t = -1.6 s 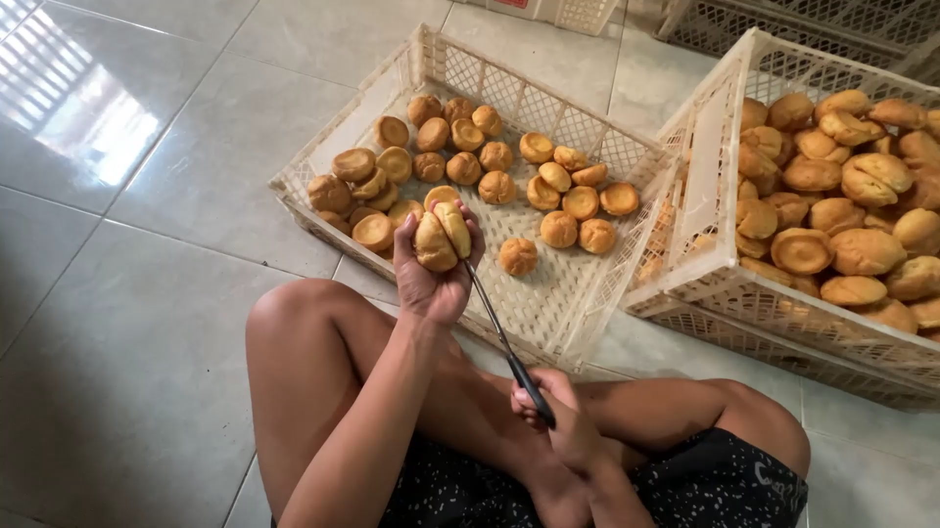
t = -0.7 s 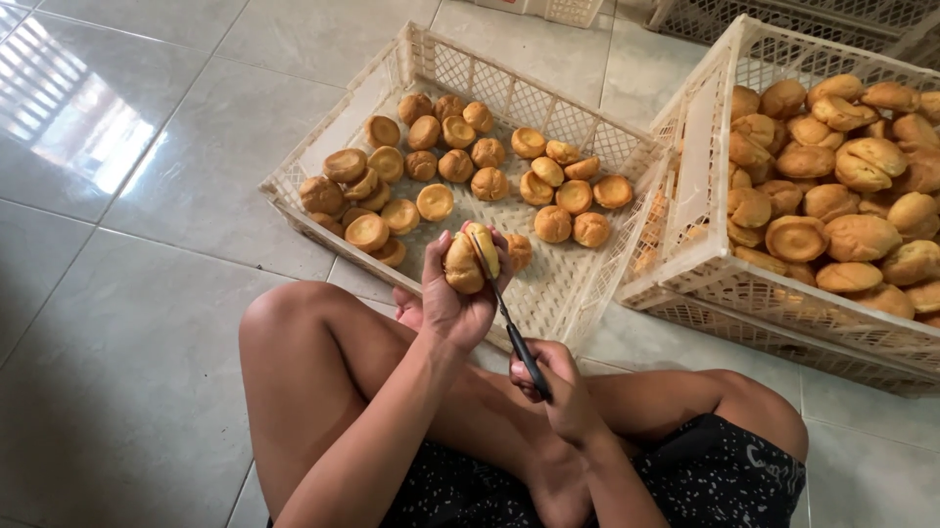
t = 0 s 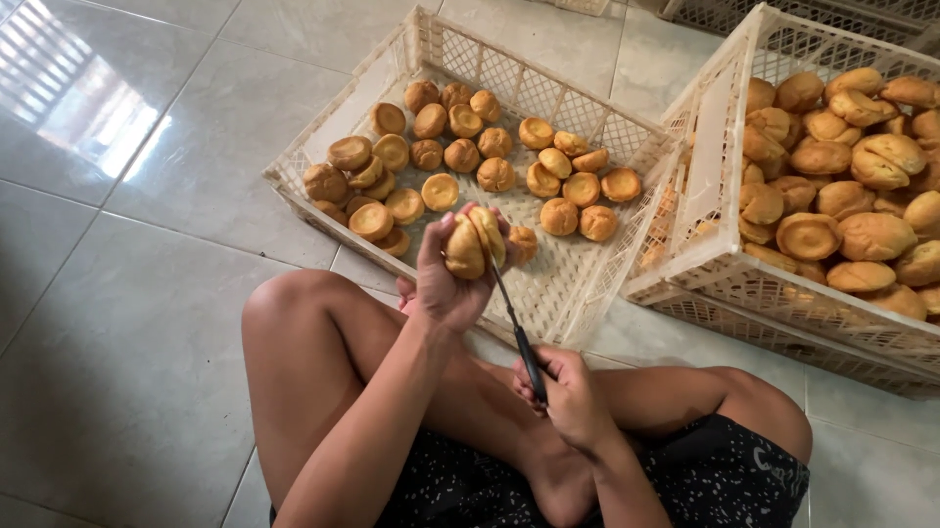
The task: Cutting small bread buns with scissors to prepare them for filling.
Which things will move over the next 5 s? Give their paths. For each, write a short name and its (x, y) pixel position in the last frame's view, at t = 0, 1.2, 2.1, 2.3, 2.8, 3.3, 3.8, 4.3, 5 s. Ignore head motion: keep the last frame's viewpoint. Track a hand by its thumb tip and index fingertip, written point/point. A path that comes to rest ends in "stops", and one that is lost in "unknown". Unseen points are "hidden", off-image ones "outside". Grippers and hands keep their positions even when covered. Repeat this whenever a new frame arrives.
black-handled scissors: (517, 326) (492, 321) (495, 315) (495, 318) (510, 317) (500, 322) (517, 384) (676, 322) (633, 301)
pair of golden buns: (474, 243) (454, 226) (483, 244) (486, 247) (493, 254) (480, 239) (600, 247) (782, 239) (782, 239)
pair of golden buns: (520, 243) (520, 243) (520, 243) (520, 243) (520, 243) (520, 243) (520, 243) (503, 272) (547, 275)
left hand: (451, 218)/(469, 203) (424, 196)/(466, 189) (440, 213)/(487, 202) (432, 222)/(477, 212) (459, 221)/(490, 233) (448, 213)/(476, 209) (599, 233)/(609, 219) (517, 293)/(531, 241) (564, 293)/(570, 254)
right hand: (522, 368)/(521, 385) (501, 363)/(500, 375) (493, 366)/(505, 371) (492, 370)/(507, 375) (509, 361)/(514, 369) (503, 362)/(501, 376) (544, 442)/(536, 437) (677, 385)/(644, 379) (594, 336)/(593, 331)

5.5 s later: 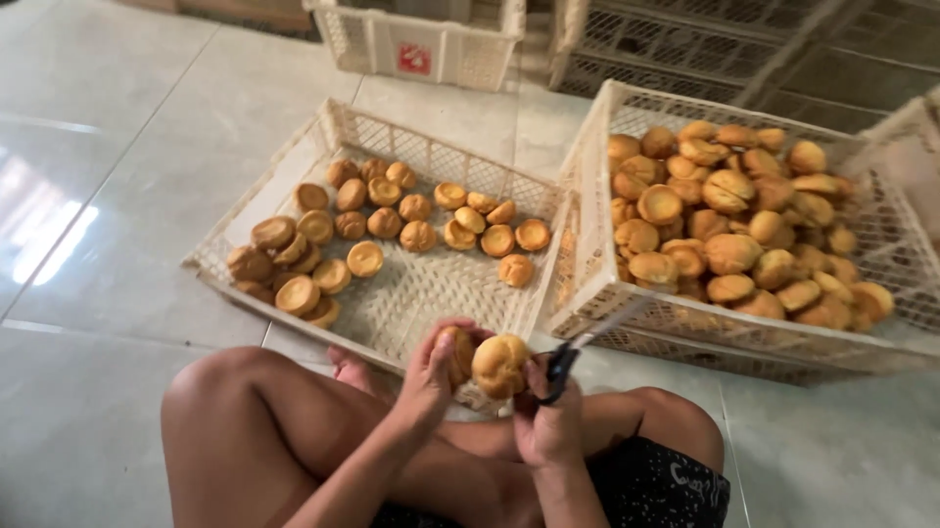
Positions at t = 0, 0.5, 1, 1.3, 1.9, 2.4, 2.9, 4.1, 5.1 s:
black-handled scissors: (573, 349) (572, 344) (547, 364) (452, 402) (423, 410) (422, 404) (429, 385) (406, 401) (391, 384)
pair of golden buns: (483, 362) (466, 369) (409, 329) (360, 308) (350, 306) (347, 306) (388, 323) (336, 302) (365, 314)
left hand: (447, 334)/(471, 324) (433, 342)/(483, 326) (384, 303)/(404, 296) (330, 284)/(347, 276) (319, 284)/(338, 274) (317, 287)/(330, 279) (359, 303)/(375, 296) (307, 281)/(321, 275) (319, 287)/(354, 286)
right hand: (531, 367)/(534, 372) (524, 358)/(535, 365) (534, 405)/(532, 411) (471, 444)/(461, 449) (441, 445)/(437, 457) (439, 443)/(436, 454) (441, 423)/(440, 432) (420, 440)/(420, 454) (399, 434)/(396, 439)

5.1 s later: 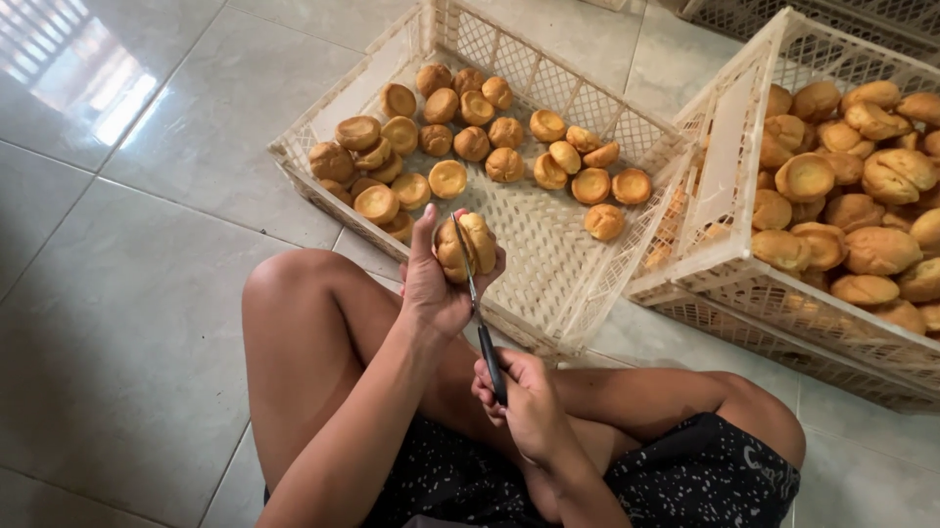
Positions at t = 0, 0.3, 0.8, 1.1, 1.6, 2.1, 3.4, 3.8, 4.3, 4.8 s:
black-handled scissors: (480, 323) (494, 325) (486, 332) (486, 341) (494, 359) (490, 359) (631, 374) (676, 357) (653, 360) (628, 357)
pair of golden buns: (466, 246) (476, 245) (483, 251) (466, 244) (458, 238) (453, 242) hidden (879, 211) stops
round golden bun: (604, 221) (604, 221) (604, 221) (604, 221) (604, 221) (604, 221) (604, 221) (604, 221) (577, 283) (548, 316)
dimpled golden bun: (632, 186) (632, 186) (632, 186) (632, 186) (632, 186) (632, 186) (632, 186) (632, 186) (632, 186) (621, 206)
dimpled golden bun: (590, 186) (590, 186) (590, 186) (590, 186) (590, 186) (590, 186) (590, 186) (590, 186) (597, 242) hidden
small golden bun: (601, 155) (601, 155) (601, 155) (601, 155) (601, 155) (601, 155) (601, 155) (601, 155) (581, 198) hidden
round golden bun: (504, 164) (504, 164) (504, 164) (504, 164) (504, 164) (504, 164) (504, 164) (494, 189) (481, 221) (456, 230)
small golden bun: (505, 132) (505, 132) (505, 132) (505, 132) (505, 132) (505, 132) (505, 132) (506, 138) (507, 146) (507, 154)
left hand: (428, 209)/(458, 216) (450, 234)/(459, 215) (460, 253)/(477, 221) (431, 215)/(449, 226) (440, 232)/(449, 227) (445, 256)/(450, 235) (725, 132)/(725, 110) (560, 206)/(559, 155) (550, 267)/(550, 248) (639, 208)/(640, 196)
right hand: (482, 373)/(478, 377) (497, 370)/(490, 374) (493, 381)/(492, 391) (493, 384)/(493, 395) (509, 401)/(511, 417) (507, 402)/(507, 417) (660, 451)/(641, 462) (654, 402)/(649, 404) (629, 409)/(632, 419) (610, 405)/(615, 408)

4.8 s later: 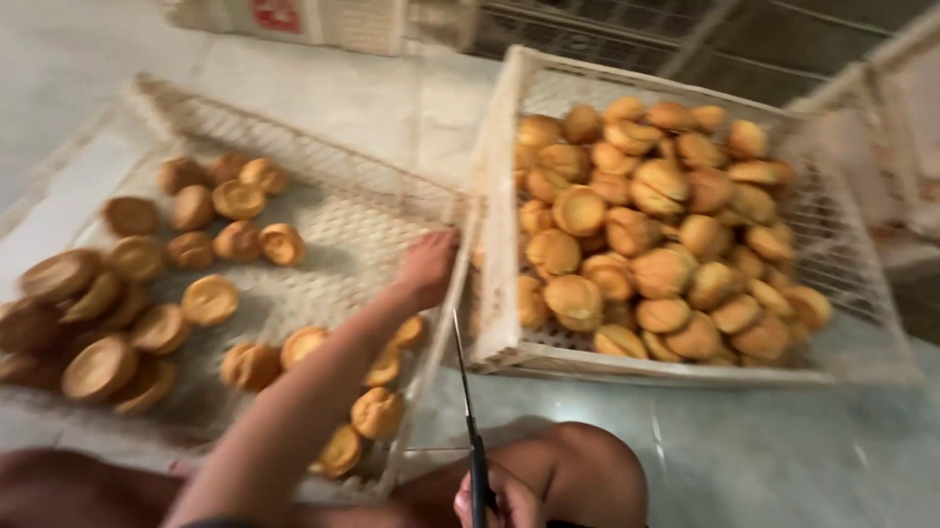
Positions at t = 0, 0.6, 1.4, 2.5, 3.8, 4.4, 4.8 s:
black-handled scissors: (473, 430) (443, 442) (474, 425) (367, 443) (331, 485) (318, 478) (318, 460)
pair of golden buns: hidden hidden (374, 445) (344, 434) (225, 380) (202, 386) (253, 391)
small golden bun: (282, 243) (302, 216) stops
left hand: (458, 255)/(457, 241) (349, 413)/(329, 384) (370, 478)/(396, 418) (343, 418)/(356, 389) (176, 356)/(206, 343) (152, 368)/(179, 351) (216, 366)/(237, 355)
right hand: (461, 495)/(466, 497) (433, 496)/(430, 500) (413, 456)/(423, 463) (334, 487)/(342, 469) outside (338, 527)/outside (337, 515)/(331, 517)

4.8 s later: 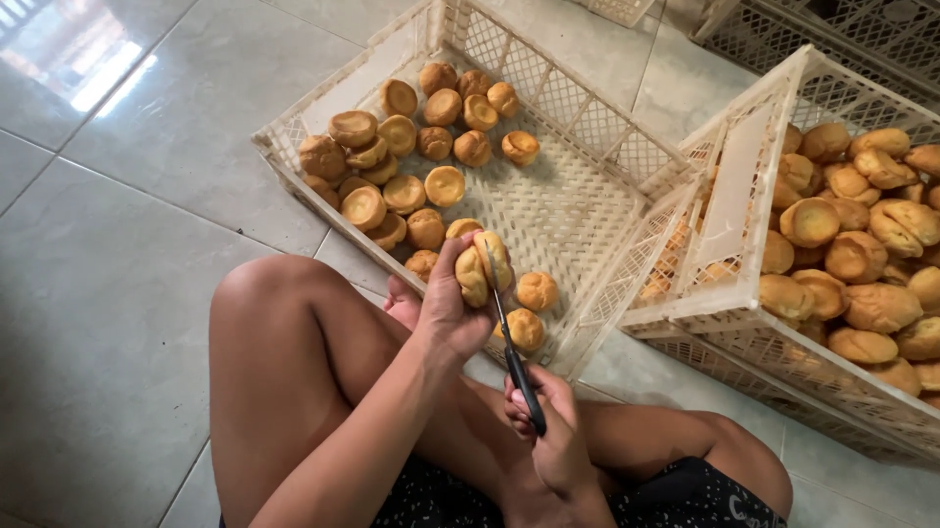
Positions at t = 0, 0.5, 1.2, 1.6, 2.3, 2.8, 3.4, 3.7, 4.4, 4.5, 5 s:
black-handled scissors: (510, 346) (513, 341) (504, 372) (491, 345) (490, 334) (493, 367) (496, 386) (503, 406) (592, 346) (622, 339) (696, 360)
pair of golden buns: (483, 268) (485, 269) (449, 238) (462, 242) (478, 257) (460, 241) (446, 265) (444, 286) (470, 257) (484, 258) (679, 246)
left hand: (468, 236)/(478, 235) (471, 236)/(483, 235) (429, 208)/(443, 205) (442, 216)/(468, 215) (451, 217)/(464, 232) (435, 201)/(447, 220) (430, 212)/(478, 207) (446, 243)/(488, 197) (459, 234)/(473, 222) (475, 245)/(487, 221) (567, 185)/(563, 125)
right hand: (518, 394)/(507, 395) (515, 383)/(508, 395) (515, 414)/(513, 422) (496, 394)/(492, 394) (493, 380)/(487, 376) (498, 415)/(493, 415) (516, 434)/(506, 441) (537, 448)/(527, 467) (609, 408)/(584, 414) (631, 402)/(606, 408) (678, 420)/(646, 408)

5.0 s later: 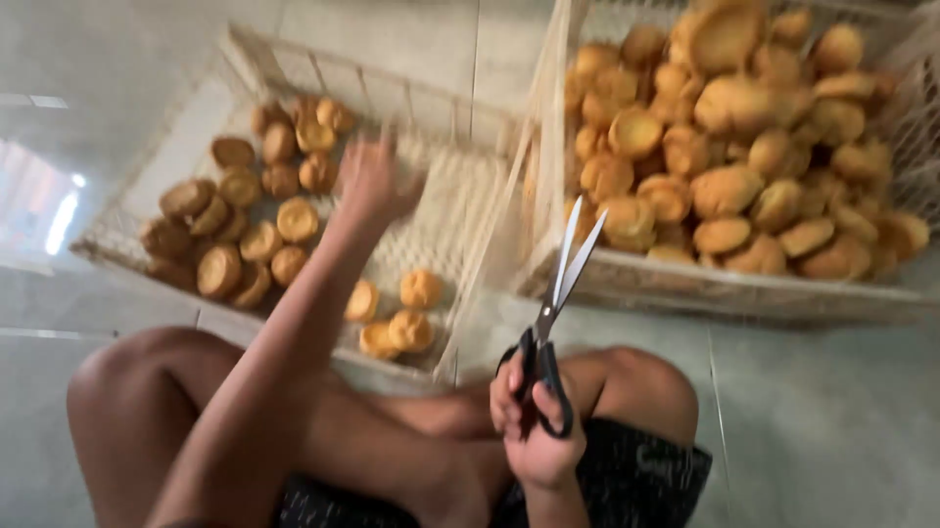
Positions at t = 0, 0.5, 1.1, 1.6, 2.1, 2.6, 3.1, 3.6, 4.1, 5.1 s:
black-handled scissors: (546, 317) (492, 330) (487, 318) (418, 381) (400, 380) (385, 349) (390, 343) (401, 346) (397, 370) (440, 339)
pair of golden buns: (501, 206) (712, 101) stops
pair of golden buns: (360, 299) (327, 320) (399, 304) (242, 290) (255, 281) (281, 279) (292, 284) (285, 284) (230, 262) (262, 276)
left hand: (420, 175)/(386, 120) (340, 323)/(349, 307) (407, 287)/(412, 261) (251, 263)/(273, 244) (256, 258)/(275, 243) (280, 255)/(300, 237) (292, 257)/(317, 244) (294, 251)/(312, 241) (224, 243)/(246, 222) (271, 250)/(294, 240)
right hand: (540, 387)/(517, 383) (491, 389)/(477, 390) (470, 370)/(472, 365) (437, 423)/(430, 422) (418, 418)/(418, 423) (400, 393)/(401, 397) (406, 389)/(407, 392) (412, 392)/(413, 396) (416, 416)/(413, 416) (464, 384)/(461, 393)

